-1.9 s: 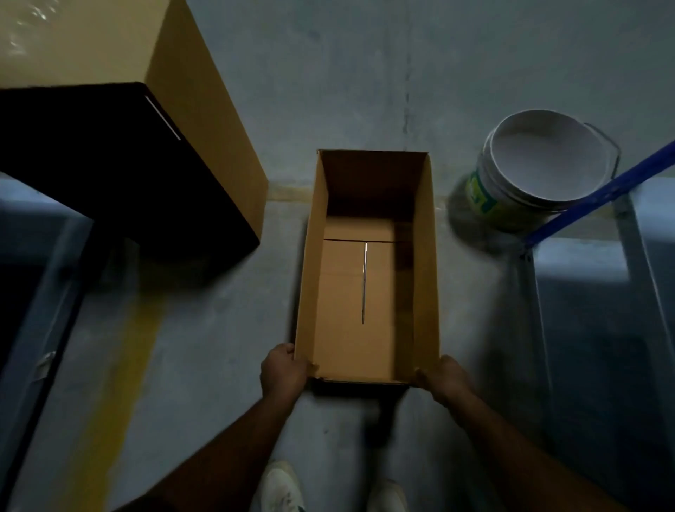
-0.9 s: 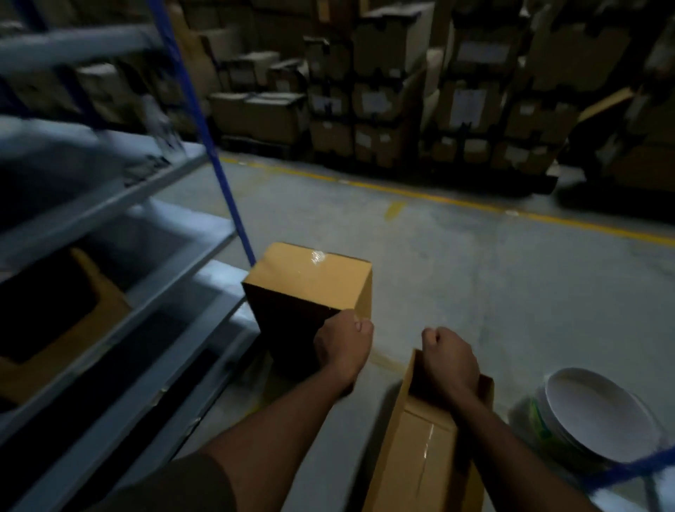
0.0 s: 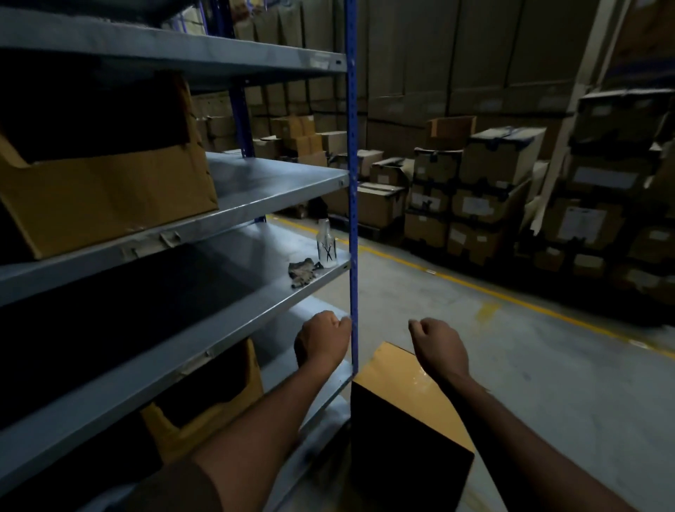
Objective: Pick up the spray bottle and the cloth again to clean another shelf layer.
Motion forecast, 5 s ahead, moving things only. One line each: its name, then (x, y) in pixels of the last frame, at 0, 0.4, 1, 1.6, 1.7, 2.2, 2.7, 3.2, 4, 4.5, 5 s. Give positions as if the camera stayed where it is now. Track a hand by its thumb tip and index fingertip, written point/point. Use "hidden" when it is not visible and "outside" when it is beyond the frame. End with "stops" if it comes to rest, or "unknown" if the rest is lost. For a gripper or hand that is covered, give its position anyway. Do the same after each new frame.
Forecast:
clear spray bottle with black trigger: (326, 239) (326, 239) (326, 239) (328, 240) (333, 244) (362, 286) (387, 331) (403, 315) (416, 308) (420, 325) (418, 328)
grey cleaning cloth: (304, 272) (304, 272) (304, 272) (306, 266) (304, 260) (322, 266) (348, 282) (366, 267) (378, 262) (382, 272) (379, 302)
left hand: (345, 316)/(334, 337) (312, 280)/(305, 292) (292, 265)/(283, 277) (307, 250)/(308, 258) (302, 245)/(307, 252) (316, 255)/(324, 257) (346, 272)/(348, 271) (364, 262)/(370, 254) (375, 256)/(380, 249) (378, 266)/(384, 261) (374, 295)/(378, 290)
right hand: (416, 320)/(426, 343) (366, 271)/(372, 287) (325, 222)/(336, 218) (316, 211)/(314, 211) (319, 210)/(318, 215) (343, 248)/(338, 245) (357, 286)/(357, 291) (374, 272)/(375, 279) (395, 268)/(395, 274) (400, 282)/(400, 294) (414, 301)/(414, 303)

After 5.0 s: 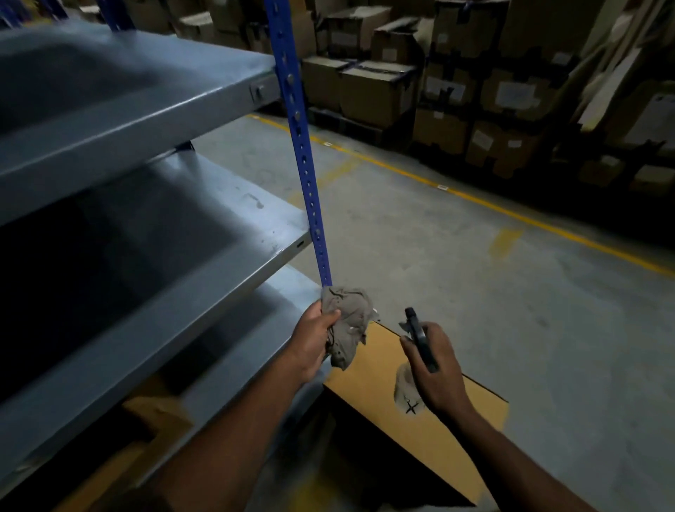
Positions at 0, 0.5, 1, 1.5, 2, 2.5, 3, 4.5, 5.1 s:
clear spray bottle with black trigger: (410, 382) (334, 332) (290, 308) (279, 297) (282, 296) (274, 296) stops
grey cleaning cloth: (348, 322) (292, 351) (266, 362) (264, 352) (270, 342) (266, 321) (274, 282) (226, 271) (260, 215)
left hand: (339, 314)/(346, 299) (281, 345)/(287, 331) (255, 357)/(257, 341) (252, 347)/(254, 330) (258, 336)/(258, 319) (257, 313)/(257, 297) (261, 264)/(267, 256) (195, 246)/(197, 244) (204, 248)/(200, 247)
right hand: (405, 336)/(407, 334) (327, 295)/(332, 298) (285, 284)/(290, 286) (272, 277)/(279, 284) (274, 271)/(279, 279) (287, 281)/(290, 288) (291, 256)/(270, 265) (228, 269)/(212, 259) (253, 228)/(261, 203)

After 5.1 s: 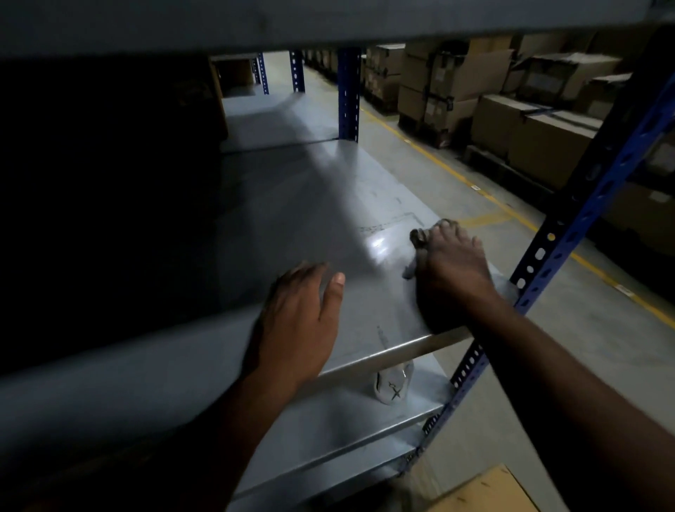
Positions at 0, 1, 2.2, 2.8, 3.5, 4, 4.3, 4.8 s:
grey cleaning cloth: (422, 249) (375, 256) (254, 241) (348, 216) (367, 260) (328, 283) (459, 275) (451, 297)
left hand: (340, 276)/(328, 265) (305, 286)/(282, 261) (283, 265)/(265, 245) (312, 268)/(279, 255) (306, 271)/(290, 252) (307, 267)/(283, 263) (315, 268)/(285, 261) (328, 276)/(298, 264)
right hand: (405, 265)/(428, 233) (382, 278)/(365, 257) (265, 268)/(256, 239) (345, 228)/(346, 208) (367, 277)/(360, 254) (332, 313)/(326, 293) (464, 300)/(471, 266) (452, 331)/(436, 300)

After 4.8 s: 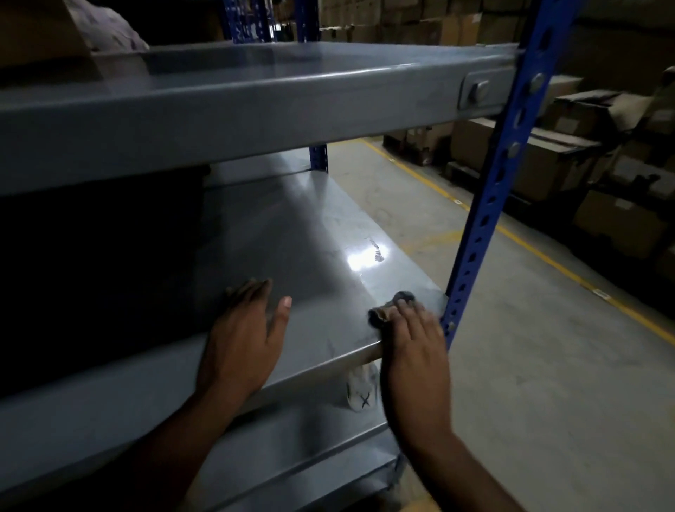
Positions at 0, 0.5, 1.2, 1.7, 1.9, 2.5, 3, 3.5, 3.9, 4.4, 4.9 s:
grey cleaning cloth: (390, 311) (312, 348) (429, 305) (429, 315) (449, 262) (518, 190) (472, 274) (476, 289) (502, 213) (514, 173) (486, 212)
left hand: (283, 299)/(263, 288) (288, 300)/(268, 286) (384, 311)/(364, 280) (382, 312)/(362, 285) (392, 318)/(368, 279) (403, 319)/(388, 283) stops
right hand: (391, 340)/(379, 314) (332, 383)/(312, 342) (442, 317)/(444, 299) (445, 323)/(443, 306) (459, 291)/(452, 278) (505, 239)/(514, 193) (465, 276)/(471, 256) (469, 290)/(457, 299) (486, 229)/(481, 224) (494, 192)/(504, 169) (476, 247)/(500, 194)

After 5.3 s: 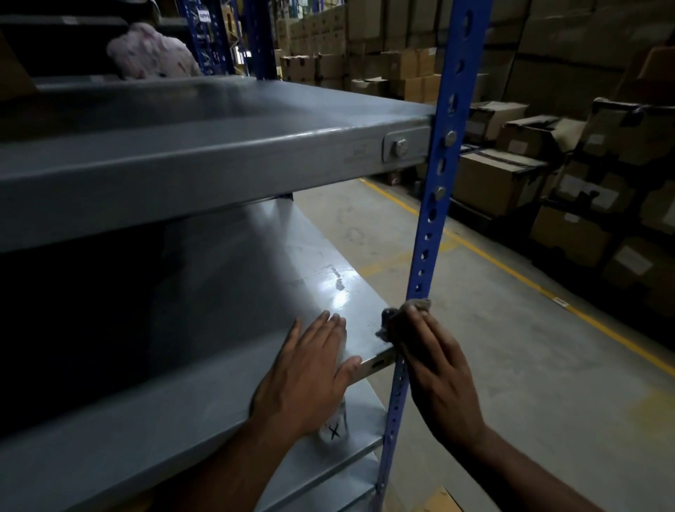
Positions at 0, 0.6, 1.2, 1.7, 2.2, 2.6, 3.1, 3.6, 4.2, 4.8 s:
grey cleaning cloth: (399, 319) (357, 358) (312, 311) (263, 333) (161, 357) (246, 340) (252, 361) (225, 371) (138, 388) (35, 394)
left hand: (356, 353)/(344, 313) (351, 354)/(339, 313) (190, 407)/(157, 361) (107, 434)/(80, 392) (101, 436)/(77, 393) (104, 431)/(81, 387) (91, 437)/(87, 389) (55, 439)/(91, 395) outside outside
right hand: (413, 352)/(400, 314) (366, 372)/(352, 316) (294, 338)/(310, 310) (267, 363)/(253, 339) (154, 382)/(153, 360) (221, 370)/(243, 349) (236, 385)/(245, 364) (199, 385)/(219, 369) (110, 434)/(134, 400) outside/(22, 389)

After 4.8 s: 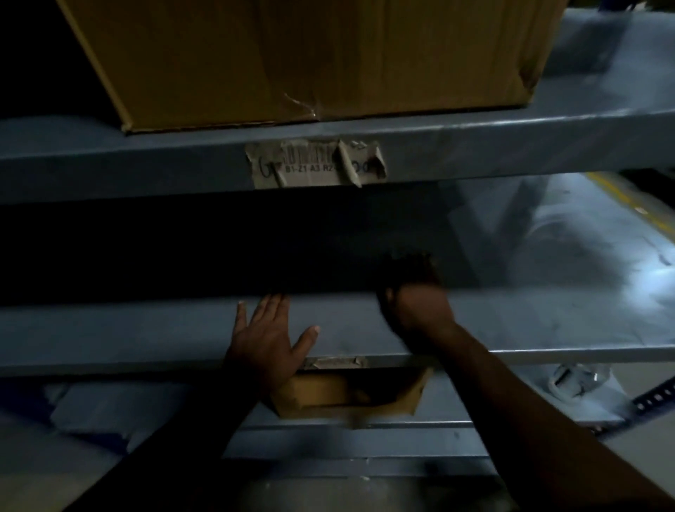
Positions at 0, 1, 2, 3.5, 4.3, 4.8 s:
grey cleaning cloth: (408, 269) (372, 287) (262, 302) (160, 327) (249, 312) (188, 324)
left hand: (315, 325)/(285, 287) (262, 315)/(251, 282) (220, 321)/(209, 299) (134, 332)/(154, 295) (116, 335)/(150, 295) (123, 333)/(138, 296)
right hand: (383, 285)/(392, 263) (352, 308)/(363, 290) (253, 309)/(266, 300) (158, 354)/(172, 333) (241, 341)/(253, 315) (187, 350)/(200, 328)

